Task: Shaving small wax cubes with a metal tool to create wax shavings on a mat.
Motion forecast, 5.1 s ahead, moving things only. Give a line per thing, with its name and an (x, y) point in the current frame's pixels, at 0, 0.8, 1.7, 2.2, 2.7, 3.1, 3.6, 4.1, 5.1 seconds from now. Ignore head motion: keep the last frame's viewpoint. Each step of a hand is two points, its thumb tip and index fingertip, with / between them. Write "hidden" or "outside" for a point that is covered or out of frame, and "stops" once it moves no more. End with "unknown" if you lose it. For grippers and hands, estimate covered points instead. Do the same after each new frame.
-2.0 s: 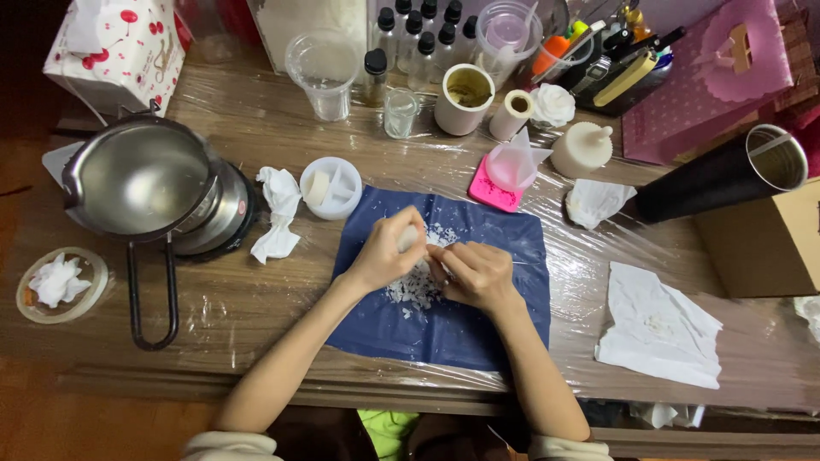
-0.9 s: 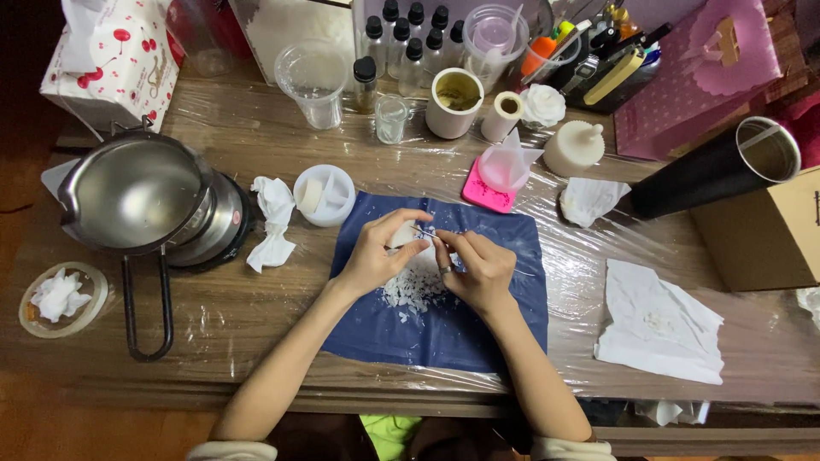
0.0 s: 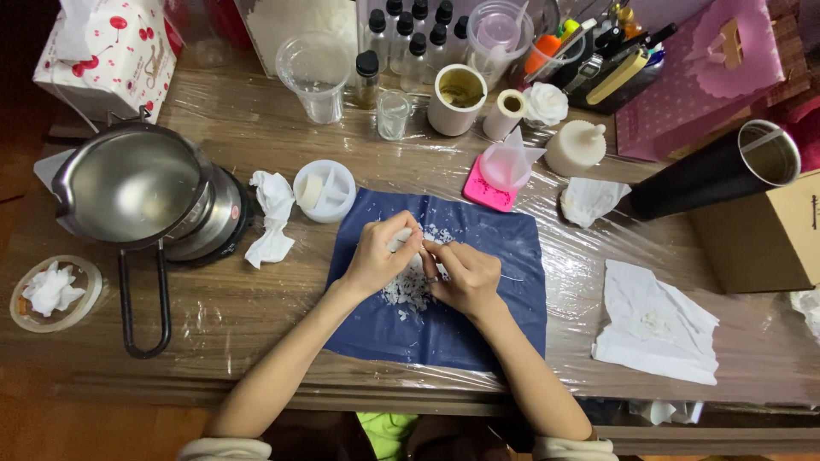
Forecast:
white wax chunk: (401, 237) (402, 241) (389, 221) (387, 223) (398, 221) (401, 225) stops
thin metal tool: (466, 262) (466, 262) (471, 251) (471, 245) (472, 252) stops
left hand: (422, 229)/(413, 242) (426, 236)/(413, 250) (417, 232)/(402, 217) (416, 222)/(402, 217) (424, 248)/(408, 214) (427, 243)/(411, 218) (428, 242)/(414, 222) stops
right hand: (432, 249)/(426, 250) (434, 256)/(427, 256) (441, 244)/(445, 244) (449, 229)/(450, 233) (437, 240)/(433, 243) (434, 247)/(431, 248) (440, 254)/(433, 253) (444, 246)/(432, 249) (446, 249)/(433, 255)

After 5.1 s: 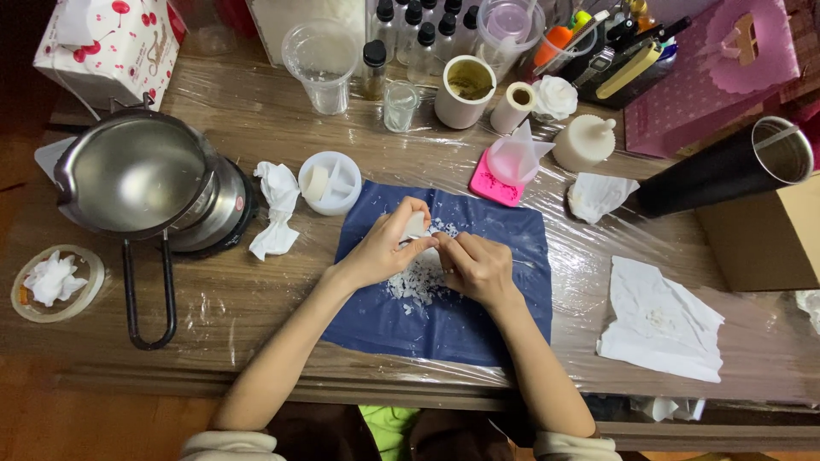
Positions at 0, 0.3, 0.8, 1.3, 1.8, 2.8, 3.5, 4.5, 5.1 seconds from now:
left hand: (434, 240)/(426, 219) (434, 239)/(427, 221) (434, 238)/(425, 219) (436, 236)/(426, 220) (436, 234)/(423, 219) (437, 230)/(423, 231) (430, 228)/(419, 204) (434, 228)/(418, 225) (436, 229)/(416, 217)
right hand: (454, 246)/(441, 251) (451, 245)/(442, 252) (450, 242)/(441, 246) (447, 247)/(440, 245) (447, 242)/(441, 245) (450, 241)/(442, 243) (440, 235)/(436, 236) (442, 237)/(436, 241) (442, 234)/(437, 234)

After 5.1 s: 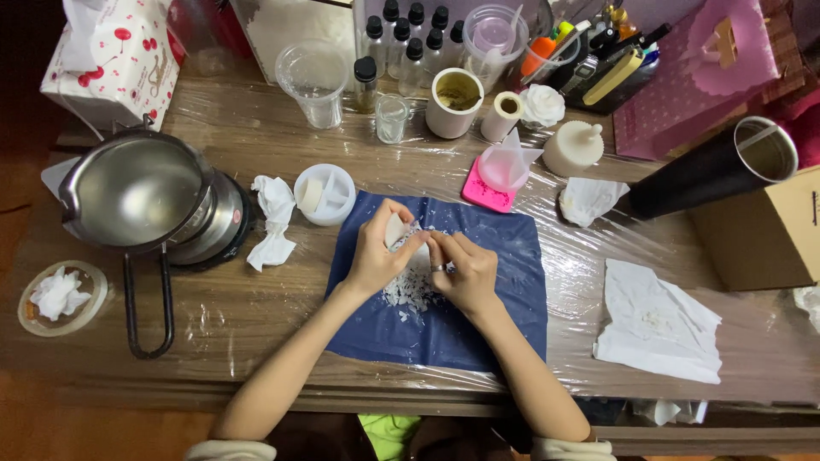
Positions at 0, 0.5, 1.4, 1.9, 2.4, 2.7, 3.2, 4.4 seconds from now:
left hand: (428, 236)/(408, 225) (424, 239)/(416, 217) (426, 235)/(410, 229) (423, 227)/(409, 223) (420, 223)/(417, 225) (415, 223)/(417, 218) (423, 242)/(422, 204) (425, 231)/(411, 225)
right hand: (434, 240)/(429, 241) (429, 247)/(428, 252) (436, 243)/(429, 246) (433, 237)/(429, 238) (439, 234)/(435, 230) (453, 225)/(448, 221) (449, 230)/(443, 225) (432, 240)/(427, 239)

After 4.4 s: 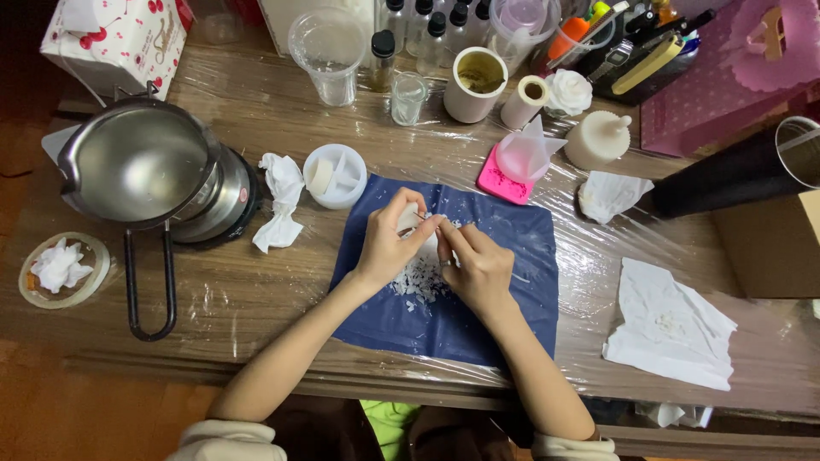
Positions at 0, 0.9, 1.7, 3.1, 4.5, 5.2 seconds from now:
white wax chunk: (409, 218) (412, 224) (419, 232) (413, 220) (413, 214) (418, 224)
left hand: (438, 220)/(423, 213) (423, 232)/(424, 224) (427, 241)/(429, 235) (436, 222)/(424, 217) (433, 234)/(421, 213) (410, 202)/(443, 210)
right hand: (445, 230)/(440, 229) (445, 249)/(434, 254) (449, 260)/(442, 259) (445, 238)/(437, 235) (453, 253)/(452, 247) (432, 257)/(438, 260)

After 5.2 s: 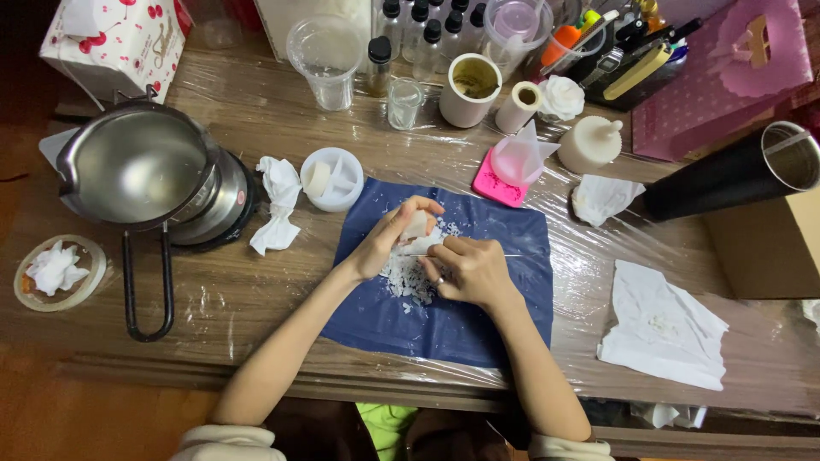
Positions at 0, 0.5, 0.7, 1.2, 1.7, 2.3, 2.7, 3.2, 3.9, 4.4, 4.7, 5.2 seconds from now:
white wax chunk: (415, 224) (420, 229) (421, 229) (414, 223) (400, 224) (409, 220) (420, 212) (415, 198) (454, 199) (442, 209) (456, 196) (443, 127)
thin metal tool: (464, 255) (478, 253) (478, 252) (474, 251) (494, 249) (492, 246) (484, 238) (491, 230) (577, 220) (575, 221) (546, 212) (479, 145)
left hand: (408, 202)/(440, 211) (415, 209)/(440, 215) (419, 212)/(439, 215) (412, 210)/(431, 206) (435, 231)/(431, 230) (428, 235)/(431, 211) (418, 209)/(438, 198) (408, 191)/(430, 182) (466, 202)/(477, 195) (440, 219)/(462, 190) (446, 209)/(469, 160) (448, 228)/(442, 175)
right hand: (429, 257)/(436, 260) (436, 247)/(439, 251) (438, 250)/(443, 254) (433, 255)/(445, 256) (450, 239)/(462, 245) (459, 227)/(462, 235) (464, 225)/(459, 217) (465, 217)/(463, 220) (526, 210)/(523, 213) (513, 205)/(510, 199) (468, 223)/(478, 174) (426, 141)/(459, 120)

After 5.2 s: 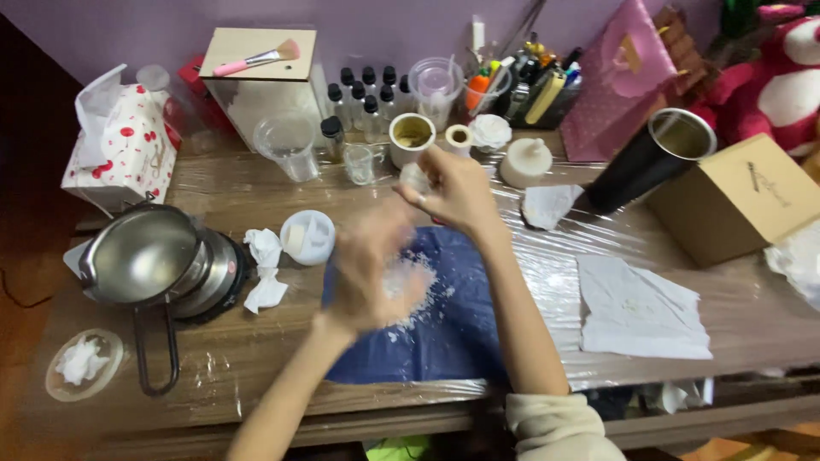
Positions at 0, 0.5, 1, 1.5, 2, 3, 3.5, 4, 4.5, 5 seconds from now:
white wax chunk: (414, 179) (436, 199) (466, 227) (416, 225) (414, 241) (414, 250) (418, 253) stops
thin metal tool: (448, 191) (464, 205) (487, 225) (521, 256) (509, 292) (516, 287) (521, 288) stops
left hand: (426, 268)/(412, 223) (546, 411)/(597, 393) (460, 311)/(418, 244) (440, 252)/(431, 198) (461, 291)/(421, 222) (461, 285)/(431, 213) (455, 280)/(432, 211) (451, 275)/(433, 217) (454, 281)/(424, 210) (448, 280)/(422, 216)
right hand: (401, 194)/(427, 172) (433, 126)/(418, 118) (464, 232)/(473, 230) (488, 250)/(473, 252) (469, 283)/(454, 277) (487, 285)/(448, 263) (477, 277)/(450, 267) (478, 275)/(452, 263) (481, 282)/(451, 270) (497, 294)/(452, 268)

